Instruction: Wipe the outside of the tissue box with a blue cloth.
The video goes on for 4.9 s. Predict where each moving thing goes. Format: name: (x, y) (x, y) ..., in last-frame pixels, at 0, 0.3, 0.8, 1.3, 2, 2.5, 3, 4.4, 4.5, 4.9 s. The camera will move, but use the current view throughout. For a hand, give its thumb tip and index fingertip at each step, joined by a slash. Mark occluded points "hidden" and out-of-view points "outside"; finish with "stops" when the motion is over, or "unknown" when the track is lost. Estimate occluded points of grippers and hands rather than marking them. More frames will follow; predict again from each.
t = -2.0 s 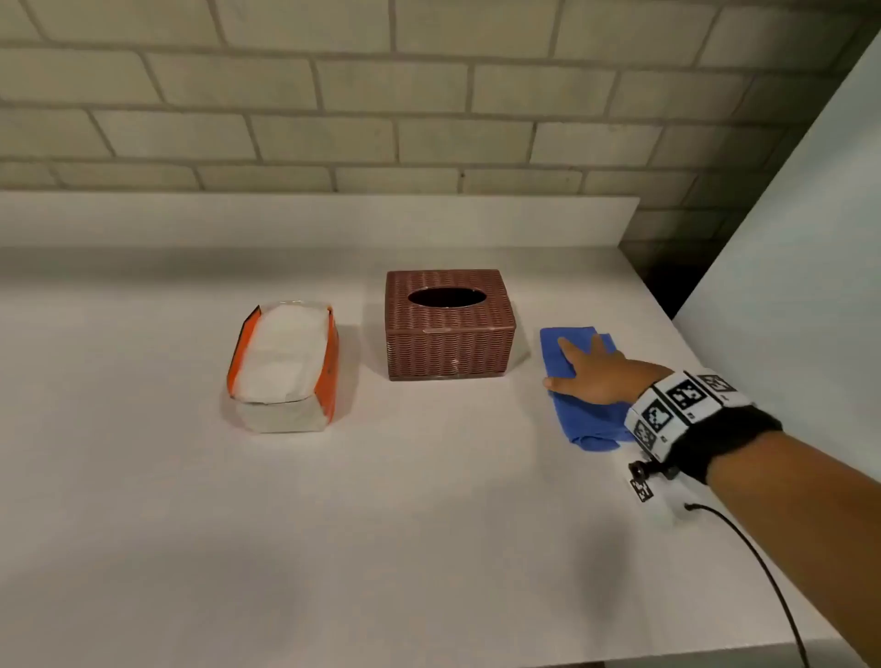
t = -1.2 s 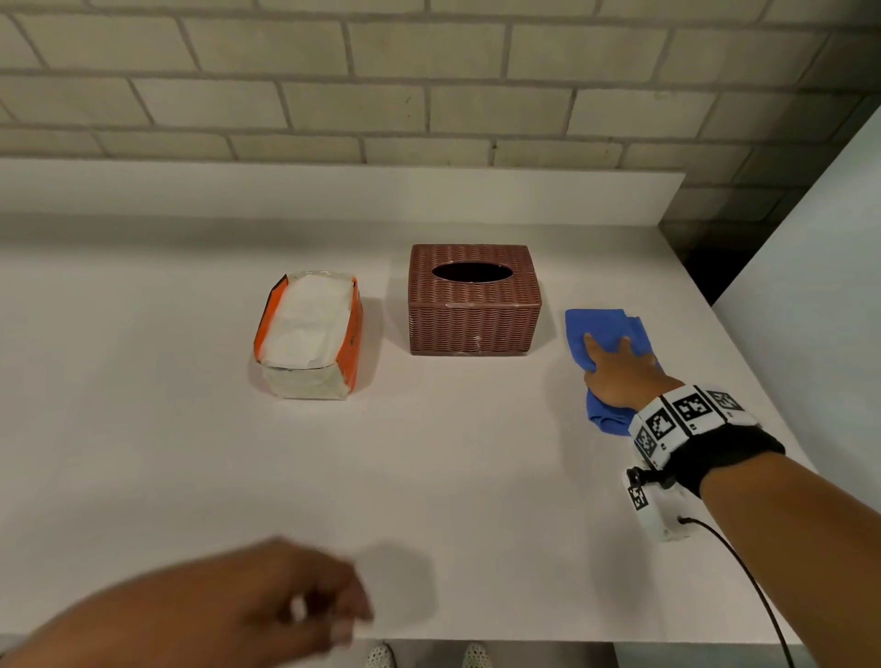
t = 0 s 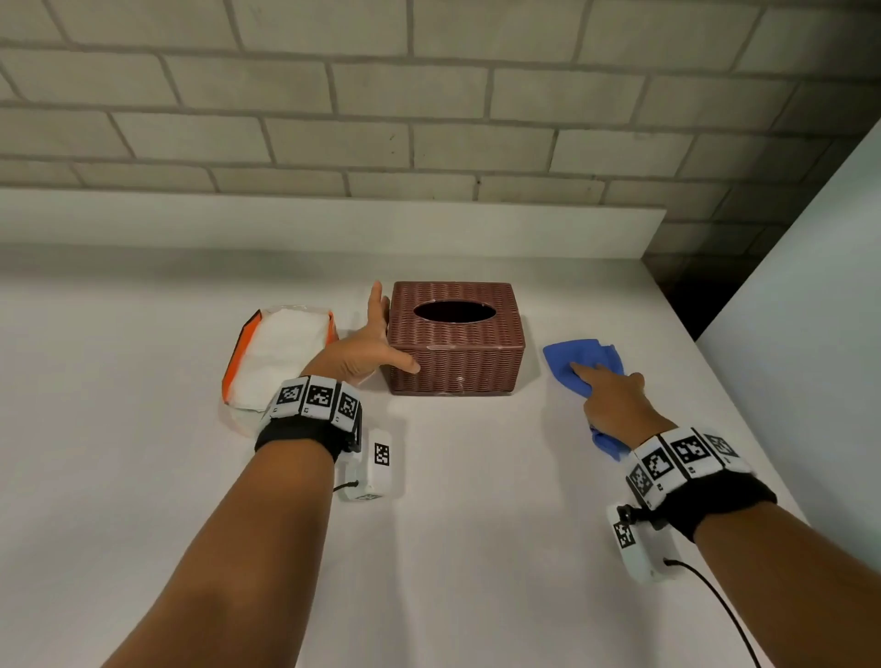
blue cloth: (589, 380) (573, 374) (584, 389) (557, 285) (449, 356) (496, 345) (499, 341) (502, 316) (495, 313) (497, 303)
brown woven tissue box: (456, 337) (460, 340) (476, 339) (481, 336) (516, 340) (458, 339) (455, 336) (414, 315) (408, 313) (431, 313)
left hand: (432, 379)/(378, 286) (421, 385)/(390, 289) (452, 384)/(419, 299) (468, 354)/(440, 300) (440, 312)/(458, 316) (426, 345)/(428, 316) (412, 341)/(418, 312) (353, 315)/(406, 312) (354, 308)/(408, 312) (380, 298)/(405, 297)
right hand: (596, 400)/(572, 360) (578, 386)/(554, 350) (565, 353)/(559, 345) (573, 316)/(572, 253) (408, 322)/(420, 263) (508, 308)/(509, 259) (502, 310)/(503, 260) (471, 311)/(503, 218) (447, 364)/(498, 216) (452, 364)/(485, 200)

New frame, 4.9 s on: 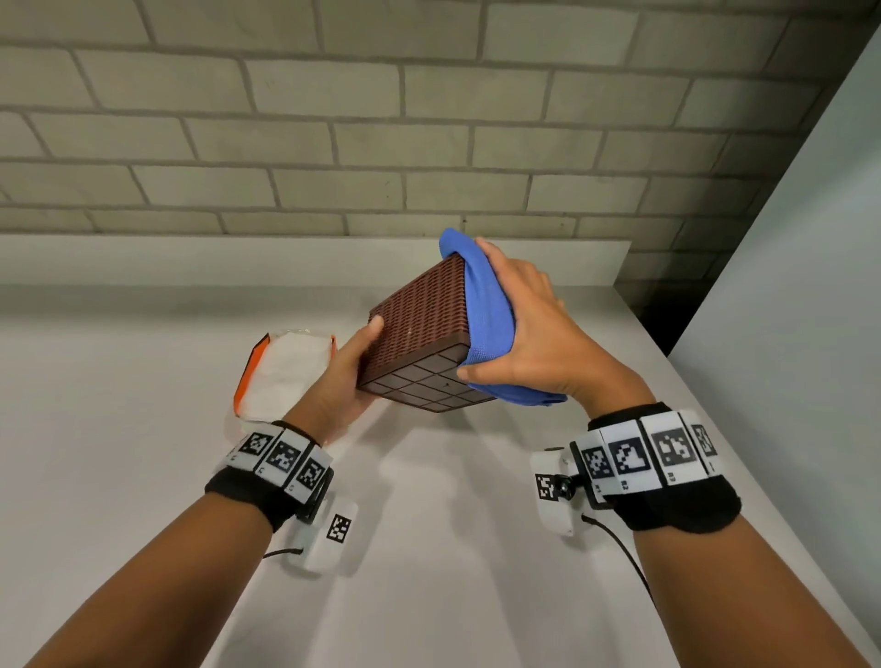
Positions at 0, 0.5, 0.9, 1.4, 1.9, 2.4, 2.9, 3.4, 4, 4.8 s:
blue cloth: (490, 318) (457, 324) (454, 340) (464, 349) (468, 342) (507, 330) (484, 341) (454, 343) (490, 345) (508, 347)
brown woven tissue box: (429, 335) (430, 333) (429, 347) (428, 353) (432, 344) (442, 350) (436, 364) (439, 358) (426, 336) (433, 341)
flat dark brown lid: (427, 381) hidden hidden hidden hidden (450, 397) (444, 411) (462, 424) (440, 389) (435, 389)
left hand: (386, 320)/(406, 321) (470, 382)/(422, 267) (472, 385)/(435, 292) (464, 386)/(431, 301) (461, 394)/(424, 295) (432, 400)/(410, 310) (410, 405)/(403, 300) (451, 394)/(422, 298) (425, 393)/(390, 287) (419, 396)/(386, 298)
right hand: (455, 372)/(477, 234) (441, 383)/(435, 248) (431, 306)/(428, 259) (434, 325)/(438, 273) (442, 319)/(454, 263) (507, 279)/(466, 299) (444, 376)/(462, 259) (424, 407)/(449, 255) (488, 300)/(490, 260) (504, 292)/(501, 267)

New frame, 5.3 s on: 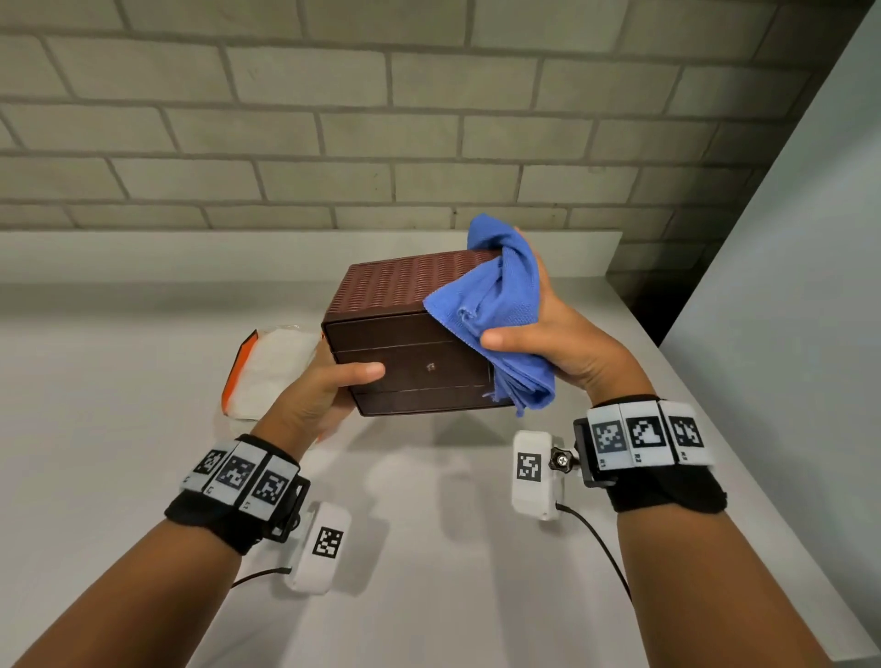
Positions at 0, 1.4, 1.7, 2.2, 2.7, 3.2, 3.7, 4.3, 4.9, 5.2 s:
blue cloth: (501, 309) (511, 335) (512, 353) (532, 347) (540, 334) (533, 319) (481, 305) (454, 320) (459, 308) (474, 316)
brown woven tissue box: (420, 332) (436, 334) (443, 332) (461, 311) (460, 319) (454, 329) (434, 344) (437, 346) (428, 345) (423, 341)
left hand: (395, 376)/(390, 316) (448, 371)/(426, 285) (445, 372)/(443, 300) (396, 270)/(377, 262) (403, 291)/(434, 301) (397, 295)/(427, 308) (403, 304)/(437, 308) (403, 311)/(435, 307) (395, 311)/(422, 308) (384, 309)/(409, 310)
right hand: (478, 345)/(483, 247) (511, 302)/(491, 314) (491, 291)/(456, 316) (515, 290)/(491, 307) (514, 299)/(498, 318) (504, 296)/(489, 315) (415, 331)/(437, 278) (412, 314)/(409, 267) (422, 294)/(427, 255) (458, 306)/(476, 264)

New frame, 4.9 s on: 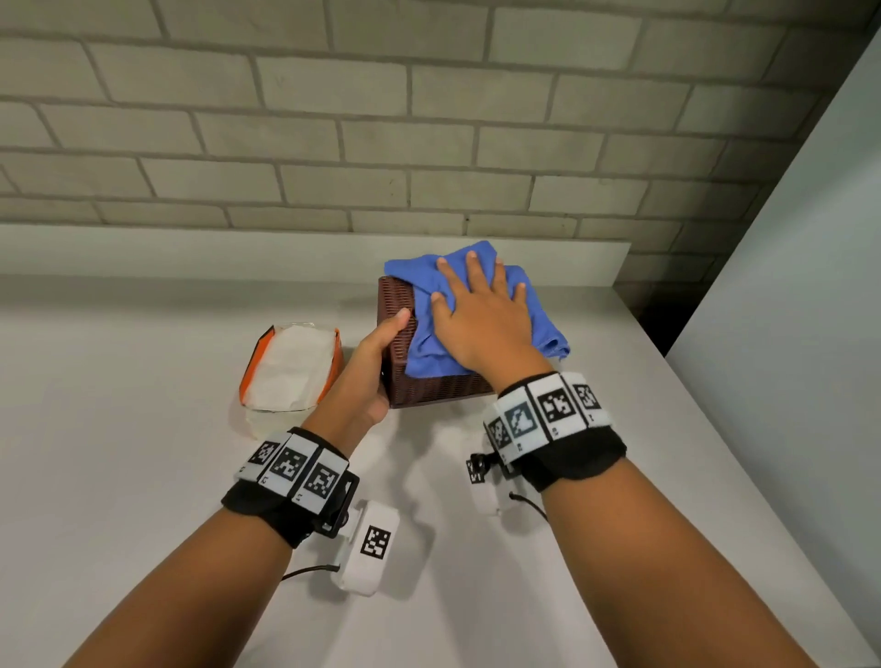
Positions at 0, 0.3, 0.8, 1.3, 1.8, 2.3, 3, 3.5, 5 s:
blue cloth: (471, 310) (485, 318) (487, 325) (498, 332) (541, 339) (556, 351) (515, 299) (473, 307) (485, 334)
brown woven tissue box: (440, 344) (436, 340) (438, 340) (427, 349) (458, 327) (461, 346) (449, 338) (446, 353) (442, 365)
flat dark brown lid: hidden hidden hidden hidden (453, 375) (460, 375) (447, 339) (434, 351) (436, 344)
left hand: (410, 310)/(436, 308) (399, 308)/(423, 310) (398, 305)/(415, 313) (385, 302)/(410, 339) (391, 279)/(405, 264) (433, 349)/(387, 262) (392, 283)/(424, 307) (405, 286)/(443, 306) (422, 309)/(443, 334)
right hand: (436, 295)/(442, 258) (471, 307)/(489, 268) (484, 283)/(488, 256) (476, 347)/(514, 265) (511, 298)/(486, 312) (523, 294)/(511, 315) (528, 282)/(521, 298) (425, 327)/(431, 276) (454, 321)/(460, 289)

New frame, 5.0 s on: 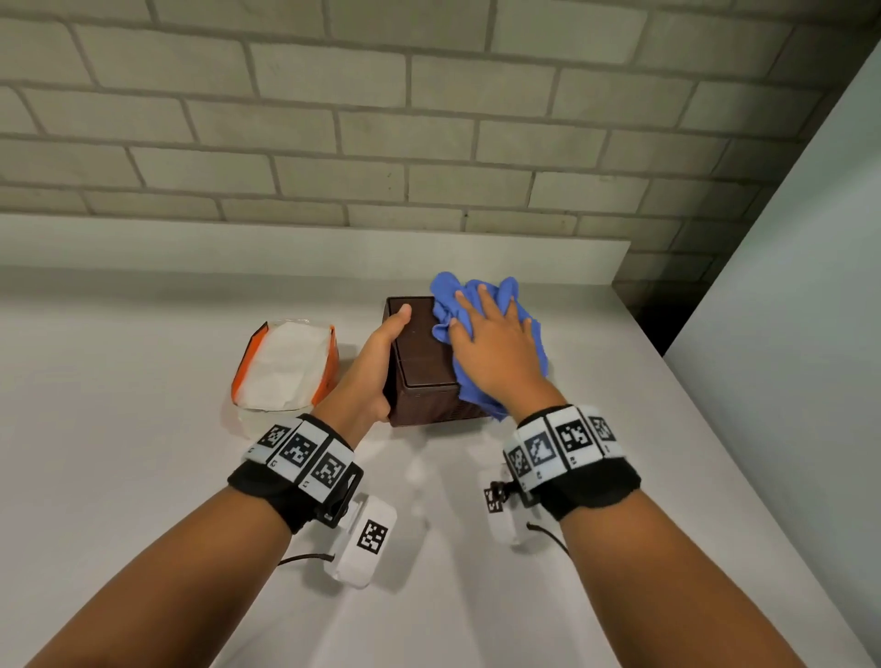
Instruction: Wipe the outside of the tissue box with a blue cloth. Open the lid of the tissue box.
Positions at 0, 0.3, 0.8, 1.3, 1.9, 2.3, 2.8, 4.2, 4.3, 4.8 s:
blue cloth: (487, 336) (524, 369) (575, 411) (579, 401) (596, 421) stops
flat dark brown lid: (435, 344) (448, 349) (452, 351) (452, 351) (452, 351) (452, 351) (423, 350) (480, 311) (501, 317) (517, 379)
left hand: (420, 308)/(442, 334) (416, 320)/(420, 347) (420, 321)/(433, 356) (414, 321)/(421, 346) (392, 351)/(396, 342) (411, 418)/(379, 327) (426, 427)/(393, 323) (404, 429)/(379, 335) (397, 423)/(382, 342) (390, 380)/(397, 380)
right hand: (453, 320)/(459, 287) (514, 339)/(524, 317) (562, 390)/(556, 381) (555, 411)/(575, 380) (542, 390)/(530, 350) (425, 394)/(415, 303) (428, 410)/(416, 308) (458, 306)/(514, 221) (500, 298)/(513, 249) (565, 353)/(547, 338)

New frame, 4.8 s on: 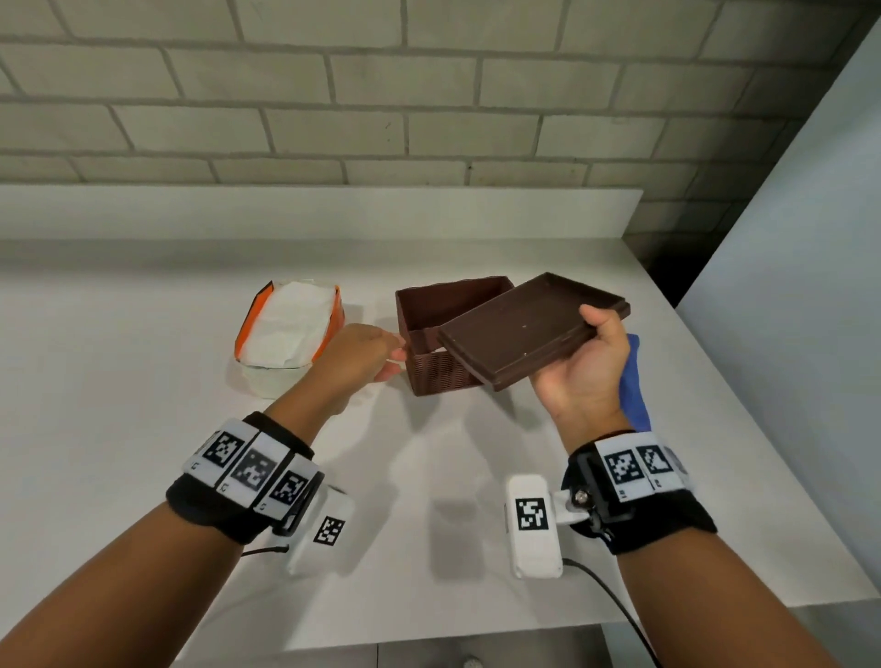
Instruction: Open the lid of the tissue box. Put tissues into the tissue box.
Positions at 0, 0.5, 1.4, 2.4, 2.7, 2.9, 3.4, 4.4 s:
flat dark brown lid: (530, 328) (494, 359) (473, 419) (449, 443) (442, 450) stops
stack of white tissues: (289, 325) (289, 325) (289, 325) (289, 325) (289, 325) (289, 325) (297, 310) (261, 295)
orange and clear tissue wrapper: (289, 343) (289, 343) (289, 343) (289, 343) (286, 352) (283, 352) (285, 335) (292, 361)
left hand: (399, 338)/(406, 337) (420, 354)/(440, 366) (417, 397)/(414, 400) (281, 379)/(243, 373) (239, 361)/(241, 369) (246, 358)/(254, 367) (244, 361)/(253, 376) (239, 343)/(228, 358)
right hand: (577, 303)/(559, 286) (542, 362)/(554, 335) (540, 402)/(531, 429) (308, 354)/(318, 323) (265, 369)/(280, 321) (268, 373)/(284, 330) (273, 344)/(292, 318) (262, 310)/(274, 272)

